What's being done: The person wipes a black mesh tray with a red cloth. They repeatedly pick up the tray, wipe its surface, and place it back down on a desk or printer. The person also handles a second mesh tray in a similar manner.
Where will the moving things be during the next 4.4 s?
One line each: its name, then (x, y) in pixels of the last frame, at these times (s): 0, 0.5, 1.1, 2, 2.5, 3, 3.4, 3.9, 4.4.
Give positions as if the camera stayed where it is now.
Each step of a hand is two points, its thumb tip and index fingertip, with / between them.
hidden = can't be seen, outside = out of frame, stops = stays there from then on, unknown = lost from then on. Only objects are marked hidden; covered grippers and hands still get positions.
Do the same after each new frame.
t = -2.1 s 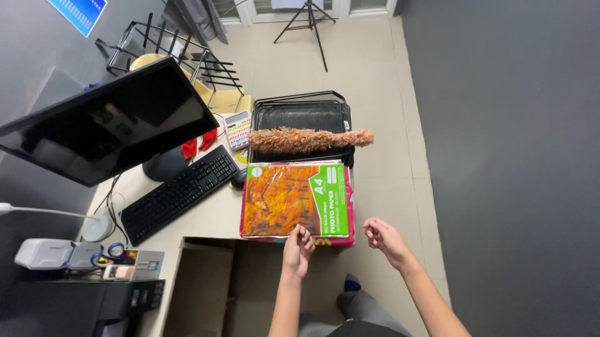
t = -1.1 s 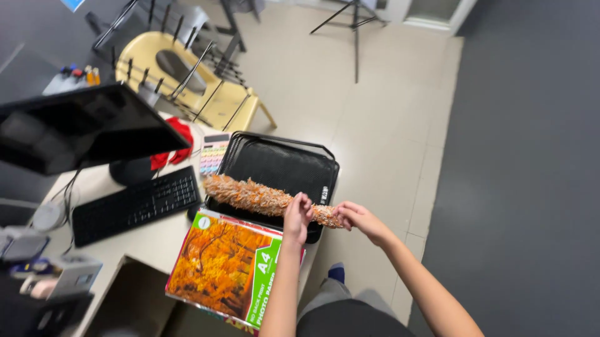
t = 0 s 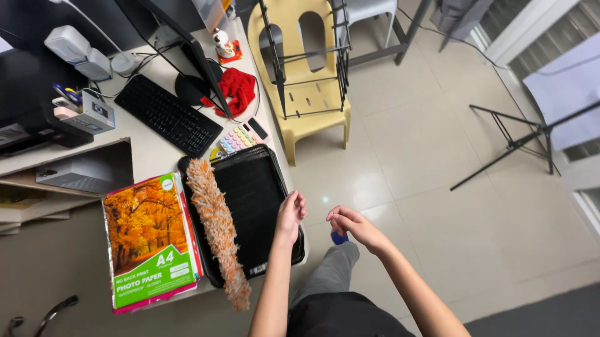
red cloth: (235, 91) (235, 91) (235, 91) (258, 92) (270, 79) (284, 126) (290, 195) (306, 207) (299, 217)
left hand: (294, 193)/(300, 199) (286, 146)/(293, 150) (289, 131)/(290, 129) (290, 117)/(294, 115) (299, 56)/(277, 58) (305, 105)/(298, 104) (310, 173)/(301, 176) (291, 241)/(286, 247) (268, 231)/(263, 234)
right hand: (334, 215)/(328, 222) (318, 151)/(313, 157) (312, 125)/(311, 129) (274, 94)/(267, 95) (283, 36)/(277, 28) (308, 85)/(281, 73) (321, 171)/(286, 169) (302, 175)/(293, 185) (280, 204)/(269, 214)

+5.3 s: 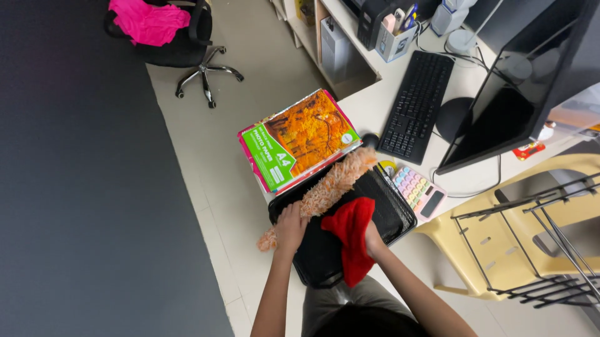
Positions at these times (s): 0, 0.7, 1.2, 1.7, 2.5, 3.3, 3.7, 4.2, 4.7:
red cloth: (353, 234) (323, 213) (329, 227) (336, 236) (351, 275) (443, 309) outside outside (328, 329)
fluffy orange duster: (321, 197) (298, 148) stops
black mesh tray: (339, 220) (339, 220) (339, 220) (341, 229) (372, 256) (408, 316) outside (295, 333) (254, 273)
left hand: (306, 218)/(300, 202) (282, 167)/(276, 151) (272, 203)/(272, 191) (282, 214)/(281, 201) (324, 289)/(328, 266) (337, 327)/(335, 322) outside/(313, 336) (238, 316)/(252, 303) (154, 313)/(186, 283)
right hand: (357, 213)/(348, 210) (343, 207)/(326, 200) (349, 230)/(337, 211) (359, 236)/(345, 214) (317, 288)/(324, 261) (416, 297)/(438, 275) (470, 309)/(463, 322) outside/(257, 333) (337, 308)/(339, 297)

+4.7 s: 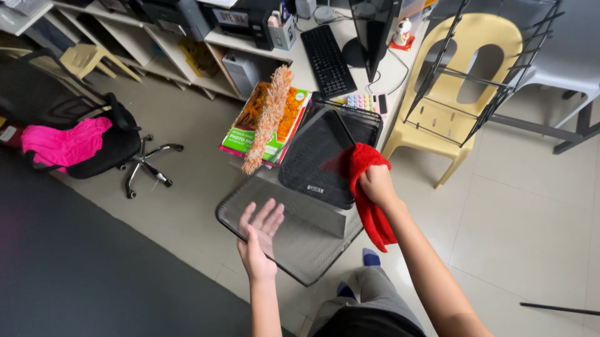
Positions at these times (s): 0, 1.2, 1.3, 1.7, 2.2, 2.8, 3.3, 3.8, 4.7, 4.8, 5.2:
red cloth: (367, 187) (319, 213) (316, 216) (323, 197) (323, 210) (345, 188) (343, 191) (366, 192) (394, 178) (409, 195) (415, 183)
black mesh tray: (295, 201) (282, 168) (285, 164) (338, 187) (328, 200) (322, 206) (334, 203) (294, 185) (324, 196) (330, 200) (331, 178)
left hand: (247, 225)/(253, 203) (248, 203)/(260, 184) (249, 200)/(254, 183) (304, 208)/(309, 198) (284, 209)/(296, 200) (307, 233)/(293, 200) (305, 219)/(301, 200) (258, 214)/(259, 193) (290, 232)/(294, 210) (289, 232)/(295, 209) (272, 216)/(282, 193)
right hand: (362, 168)/(358, 162) (315, 252)/(311, 237) (311, 250)/(305, 240) (288, 179)/(296, 181) (289, 212)/(287, 214) (322, 161)/(324, 154) (320, 180)/(318, 163) (345, 194)/(349, 175) (371, 145)/(390, 137) (378, 152)/(392, 145) (411, 190)/(406, 179)

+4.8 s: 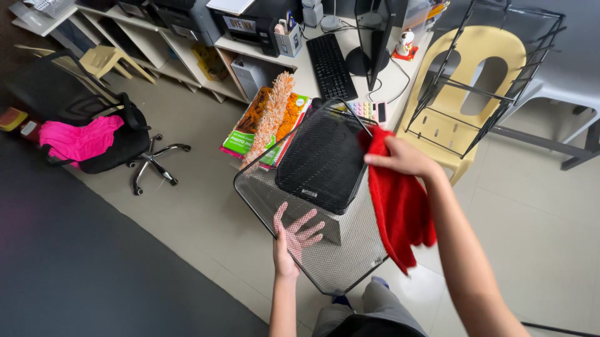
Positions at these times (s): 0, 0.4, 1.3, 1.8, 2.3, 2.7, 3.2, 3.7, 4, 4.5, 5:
red cloth: (397, 198) (403, 187) (366, 226) (370, 200) (364, 169) (363, 170) (355, 166) (348, 194) (380, 150) (361, 181) (228, 185)
black mesh tray: (321, 198) (323, 178) (358, 173) (342, 185) (351, 196) (329, 191) (314, 197) (310, 195) (317, 210) (271, 186) (170, 188)
left hand: (277, 224)/(286, 204) (264, 209)/(277, 190) (321, 219)/(323, 201) (308, 238)/(309, 205) (310, 236)/(308, 208) (282, 250)/(275, 223) (275, 256)/(263, 233) (271, 260)/(257, 242) (273, 276)/(263, 257) (240, 251)/(235, 242) (156, 220)/(159, 202)
right hand: (369, 156)/(384, 150) (399, 193)/(394, 183) (342, 238)/(332, 224) (335, 160)/(337, 150) (339, 196)/(331, 180) (351, 190)/(341, 169) (351, 201)/(343, 189) (359, 218)/(361, 216) (365, 143)/(371, 133) (338, 163)/(338, 153) (238, 205)/(231, 204)

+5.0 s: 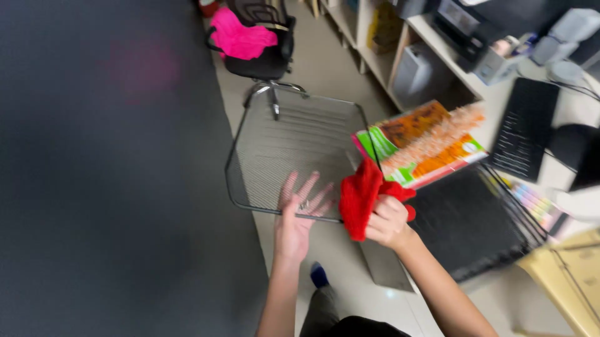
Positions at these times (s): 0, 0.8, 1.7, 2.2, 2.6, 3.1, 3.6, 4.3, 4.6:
red cloth: (366, 197) (297, 108) (323, 63) (363, 46) (417, 40) (445, 21) (440, 17) (415, 4) (400, 29)
black mesh tray: (300, 154) (230, 50) outside outside outside outside outside stops
left hand: (288, 196)/(292, 171) (250, 111)/(235, 84) (273, 26)/(270, 2) outside outside outside outside/(423, 17) outside (420, 8)/(426, 7)
right hand: (361, 223)/(358, 219) (300, 90)/(305, 87) (349, 45)/(341, 47) (379, 33)/(378, 35) (435, 25)/(435, 27) (458, 6)/(457, 17) (446, 13)/(455, 13) (417, 17)/(425, 17) (386, 47)/(397, 44)

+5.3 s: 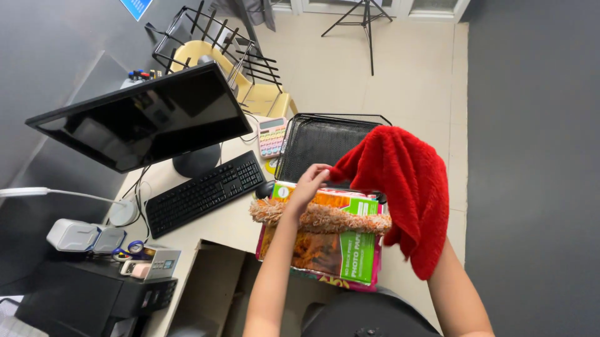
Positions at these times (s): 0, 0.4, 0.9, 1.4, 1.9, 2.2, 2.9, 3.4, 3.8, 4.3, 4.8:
red cloth: (403, 187) (367, 159) (344, 161) (329, 157) (296, 172) (317, 205) outside outside outside outside outside
black mesh tray: (328, 152) (333, 163) (336, 151) (330, 159) (313, 194) (339, 252) outside outside outside outside outside
left hand: (328, 172)/(332, 169) (296, 171)/(279, 164) (294, 152)/(294, 154) (291, 162)/(302, 162) (313, 246)/(294, 202) (318, 319)/(302, 263) outside outside outside outside outside
right hand: (366, 196)/(364, 188) (346, 156)/(348, 153) (326, 178)/(319, 159) (315, 155)/(302, 151) (281, 182)/(276, 156) (274, 184)/(276, 181) (245, 324)/(233, 311) outside outside outside outside

